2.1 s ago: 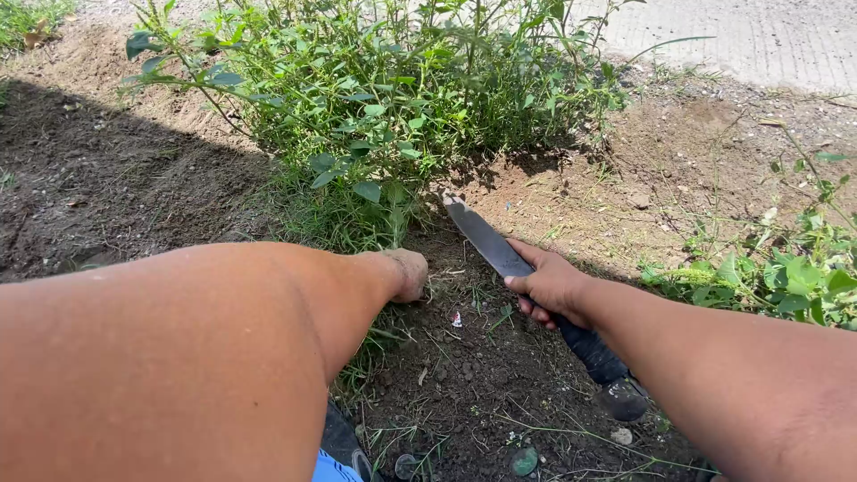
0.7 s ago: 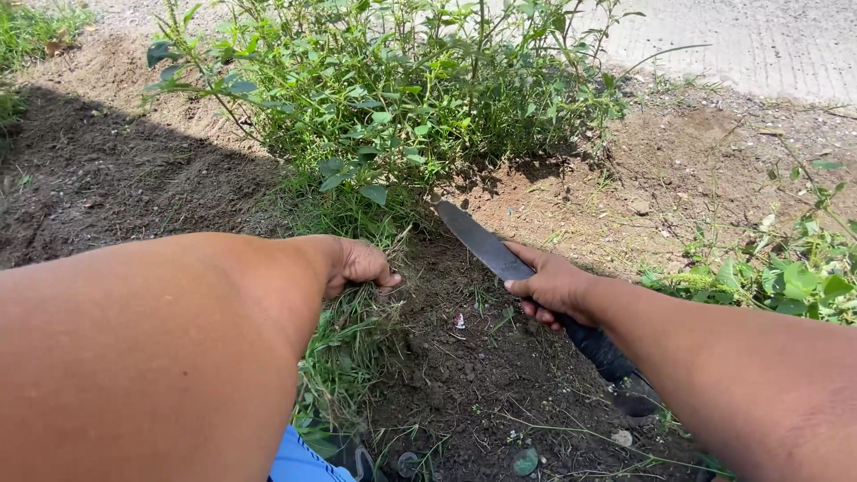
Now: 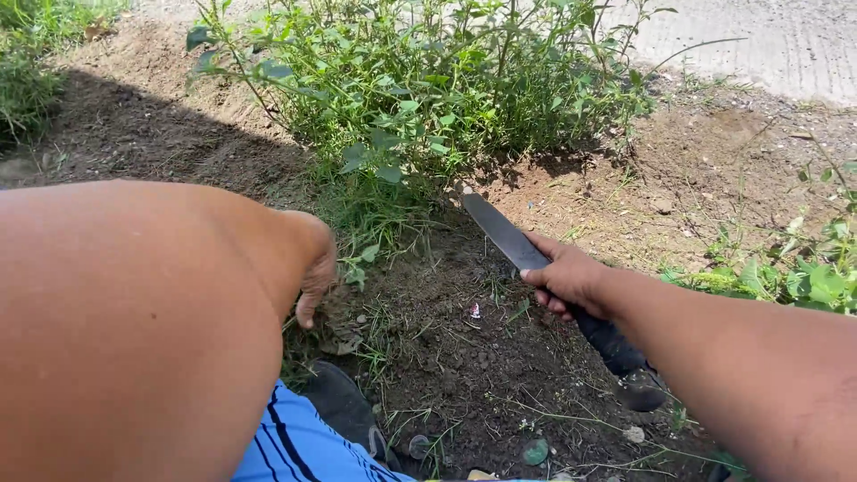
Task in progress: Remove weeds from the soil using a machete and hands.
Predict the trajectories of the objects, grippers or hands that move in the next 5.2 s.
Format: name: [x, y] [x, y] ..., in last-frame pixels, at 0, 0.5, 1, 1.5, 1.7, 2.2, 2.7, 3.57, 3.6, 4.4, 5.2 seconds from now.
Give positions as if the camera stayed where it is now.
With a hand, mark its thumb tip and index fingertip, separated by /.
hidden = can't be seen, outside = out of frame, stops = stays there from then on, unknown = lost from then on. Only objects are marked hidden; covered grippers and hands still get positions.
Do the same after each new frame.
machete with black wrapped handle: [549, 278] [557, 266] [557, 269] [553, 286] [536, 278] [535, 305] [539, 276] [554, 276] [556, 271] [529, 315] [534, 292]
small thin-stemmed leafy weed: hidden hidden hidden hidden hidden hidden hidden [396, 189] [393, 189] [384, 181] [359, 196]
left hand: [330, 296]/[329, 269] [455, 244]/[449, 246] [460, 238]/[464, 197] [408, 212]/[405, 209] [394, 221]/[404, 221] [416, 208]/[400, 216] [386, 279]/[364, 281] [417, 241]/[408, 228] [415, 247]/[409, 225] [402, 255]/[408, 240] [363, 269]/[375, 263]
right hand: [524, 279]/[522, 234] [541, 253]/[549, 217] [546, 260]/[555, 240] [537, 269]/[542, 235] [523, 265]/[537, 232] [513, 298]/[504, 258] [521, 267]/[520, 235] [538, 265]/[538, 228] [541, 261]/[543, 224] [507, 316]/[494, 277] [512, 293]/[500, 255]

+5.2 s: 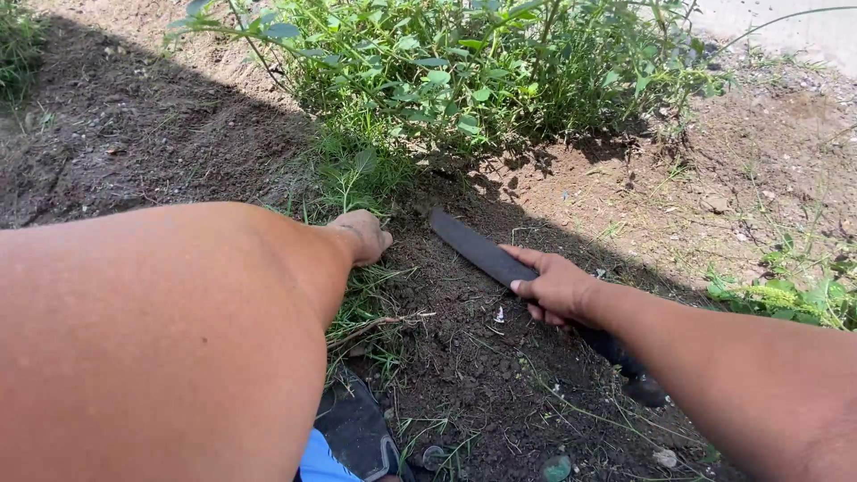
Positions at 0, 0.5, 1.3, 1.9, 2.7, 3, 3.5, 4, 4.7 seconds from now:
machete with black wrapped handle: [538, 288] [538, 265] [522, 317] [540, 271] [535, 277] [534, 280] [551, 272] [554, 279] [546, 314]
small thin-stemmed leafy weed: [355, 177] [309, 175] [342, 171] [354, 167] [392, 169] [370, 185] [360, 170] stops
left hand: [357, 255]/[371, 249] [355, 243]/[358, 240] [424, 254]/[386, 246] [418, 239]/[403, 245] [465, 286]/[444, 222] [387, 290]/[383, 279] [387, 271]/[379, 269] [381, 270]/[368, 263] [394, 250]/[371, 233]
right hand: [515, 288]/[503, 246] [522, 263]/[517, 220] [503, 322]/[480, 280] [516, 265]/[514, 222] [513, 277]/[513, 230] [512, 285]/[508, 234] [532, 272]/[515, 231] [534, 282]/[513, 240] [547, 326]/[512, 287]

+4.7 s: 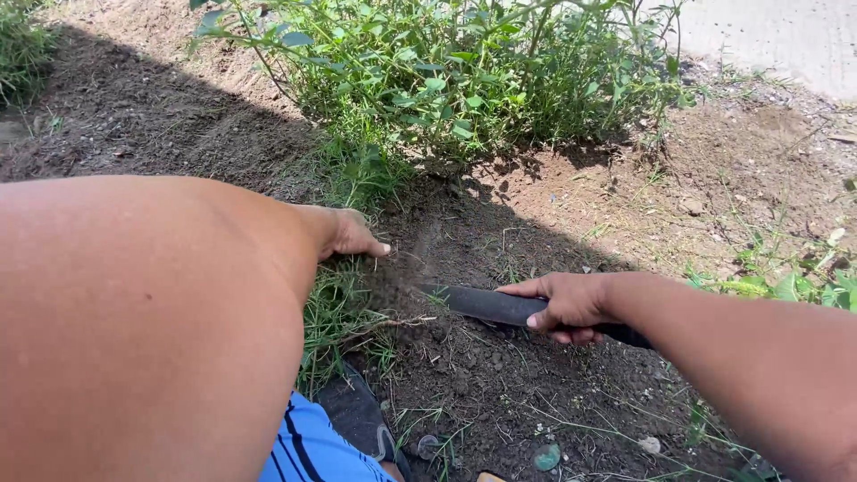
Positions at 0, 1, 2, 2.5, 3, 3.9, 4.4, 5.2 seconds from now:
machete with black wrapped handle: [536, 315] [530, 288] [546, 275] [530, 280] [525, 277] [517, 268] [511, 277] [545, 290]
small thin-stemmed leafy weed: [362, 171] [362, 171] [365, 206] [405, 222] [419, 219] [275, 176] hidden hidden
left hand: [387, 256]/[364, 241] [361, 319]/[373, 304] [390, 318]/[393, 291] [393, 323]/[391, 300] [387, 317]/[395, 309] [297, 234]/[291, 236] [341, 206]/[333, 208] [451, 198]/[448, 192]
right hand: [536, 325]/[502, 290] [521, 301]/[489, 265] [526, 281]/[507, 240] [513, 281]/[501, 236] [508, 281]/[502, 235] [495, 269]/[489, 223] [491, 268]/[496, 227] [524, 281]/[528, 242]

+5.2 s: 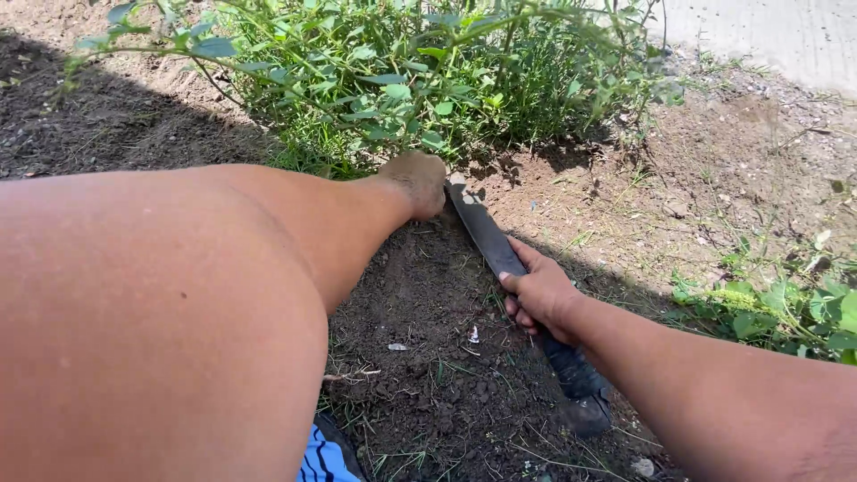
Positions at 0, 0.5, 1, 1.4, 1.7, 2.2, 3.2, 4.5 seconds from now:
machete with black wrapped handle: [522, 288] [531, 271] [532, 271] [517, 265] [508, 263] [507, 258] [491, 237] [485, 274]
large bushy broadleaf weed: [399, 96] [332, 65] [355, 79] [338, 73] [329, 74] [361, 80] [223, 302] hidden
grass clump with soil-covered roots: [306, 197] [306, 197] [306, 197] [306, 197] [306, 197] [306, 197] [306, 197] [325, 206]
left hand: [426, 196]/[423, 189] [396, 136]/[404, 132] [413, 171]/[415, 156] [393, 172]/[387, 172] [389, 180]/[384, 180] [341, 229]/[353, 224] [220, 216]/[207, 161] [371, 203]/[347, 196]
right hand: [502, 280]/[505, 239] [513, 265]/[512, 228] [512, 259]/[509, 221] [498, 255]/[496, 217] [491, 257]/[490, 214] [490, 253]/[490, 209] [484, 228]/[490, 182] [468, 269]/[473, 219]

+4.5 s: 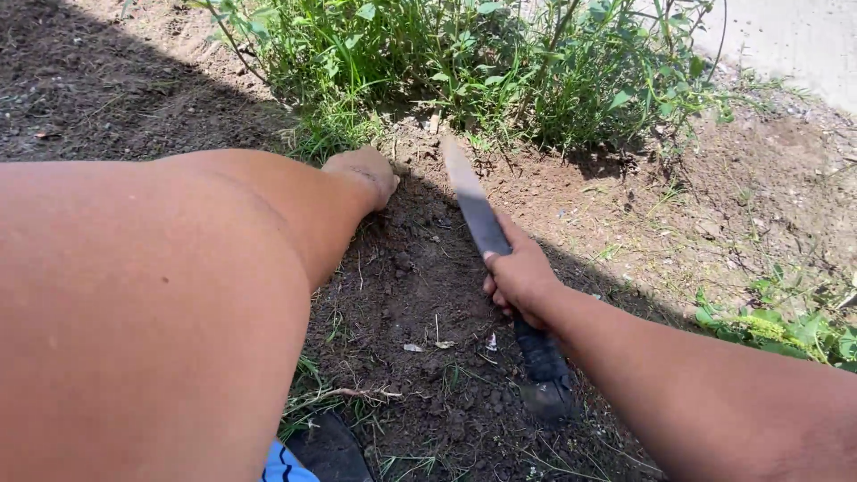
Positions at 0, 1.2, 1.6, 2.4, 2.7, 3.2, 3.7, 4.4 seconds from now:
machete with black wrapped handle: [505, 265] [503, 237] [494, 238] [485, 269] [480, 304] [495, 280] [504, 248] [490, 257]
grass clump with soil-covered roots: [351, 181] [334, 185] [320, 175] [341, 235] [353, 238] [332, 242] [297, 213] [298, 240]
left hand: [394, 184]/[370, 175] [363, 135]/[331, 118] [352, 116]/[322, 106] [363, 219]/[329, 199] [356, 229]/[359, 229] [342, 210]/[341, 231] [287, 172]/[296, 187] [267, 171]/[247, 170]
right hand: [488, 258]/[497, 208] [481, 228]/[491, 181] [473, 231]/[477, 182] [459, 273]/[444, 225] [449, 300]/[440, 248] [469, 291]/[447, 242] [477, 251]/[475, 202] [469, 258]/[467, 205]

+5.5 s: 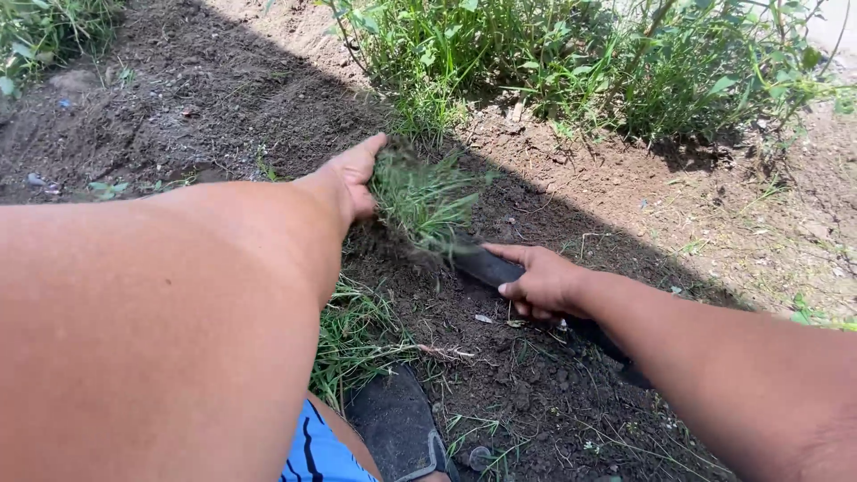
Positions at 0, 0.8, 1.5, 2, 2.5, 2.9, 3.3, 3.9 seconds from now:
machete with black wrapped handle: [525, 288] [627, 260] [723, 287] [743, 294] [764, 309] [780, 315] [751, 296] [754, 301]
grass clump with soil-covered roots: [418, 201] [482, 269] [539, 247] [631, 256] [618, 240] [624, 321] [644, 165] [654, 347]
left hand: [386, 142]/[409, 159] [484, 267]/[498, 241] [560, 208]/[548, 198] [662, 228]/[639, 228] [631, 163]/[582, 141] [638, 310]/[680, 307] [602, 233]/[595, 225] [667, 385]/[673, 309]
right hand: [505, 290]/[486, 240] [604, 256]/[613, 204] [703, 280]/[718, 232] [724, 284]/[746, 230] [746, 302]/[774, 250] [758, 298]/[767, 269] [729, 284]/[742, 239] [731, 285]/[747, 242]

